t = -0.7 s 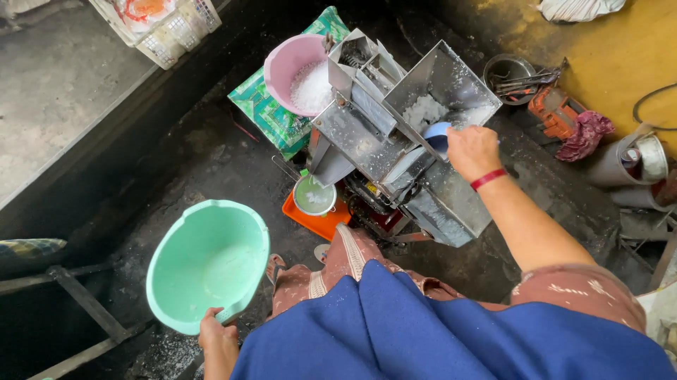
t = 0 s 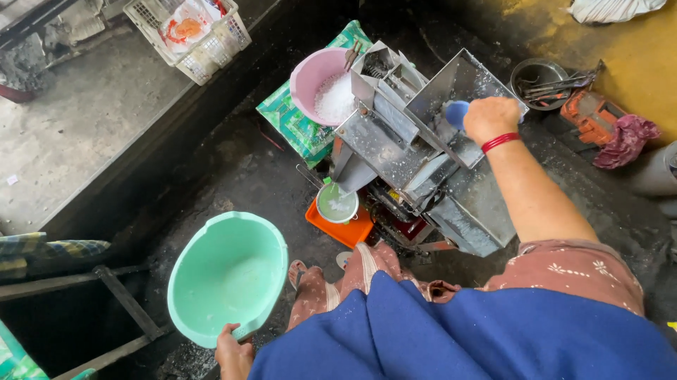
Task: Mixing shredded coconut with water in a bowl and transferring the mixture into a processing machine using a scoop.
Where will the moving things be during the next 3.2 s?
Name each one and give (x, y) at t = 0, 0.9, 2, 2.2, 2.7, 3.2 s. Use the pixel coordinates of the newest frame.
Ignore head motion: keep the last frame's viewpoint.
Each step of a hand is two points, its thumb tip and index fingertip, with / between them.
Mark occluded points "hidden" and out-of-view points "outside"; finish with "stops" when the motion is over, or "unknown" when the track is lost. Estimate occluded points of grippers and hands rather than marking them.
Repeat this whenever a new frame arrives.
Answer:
mint green plastic basin: (227, 278) (231, 273) (242, 262) (244, 262) (240, 271) (249, 294)
blue plastic scoop: (458, 114) (472, 104) (446, 118) (441, 131) (466, 107) (477, 120)
left hand: (238, 327)/(234, 332) (242, 323)/(236, 330) (248, 311)/(237, 320) (248, 308)/(238, 318) (246, 317)/(240, 327) (264, 338)/(255, 354)
right hand: (479, 120)/(480, 132) (499, 113)/(500, 123) (484, 120)/(489, 130) (474, 130)/(471, 139) (493, 129)/(495, 135) (499, 159)/(500, 136)

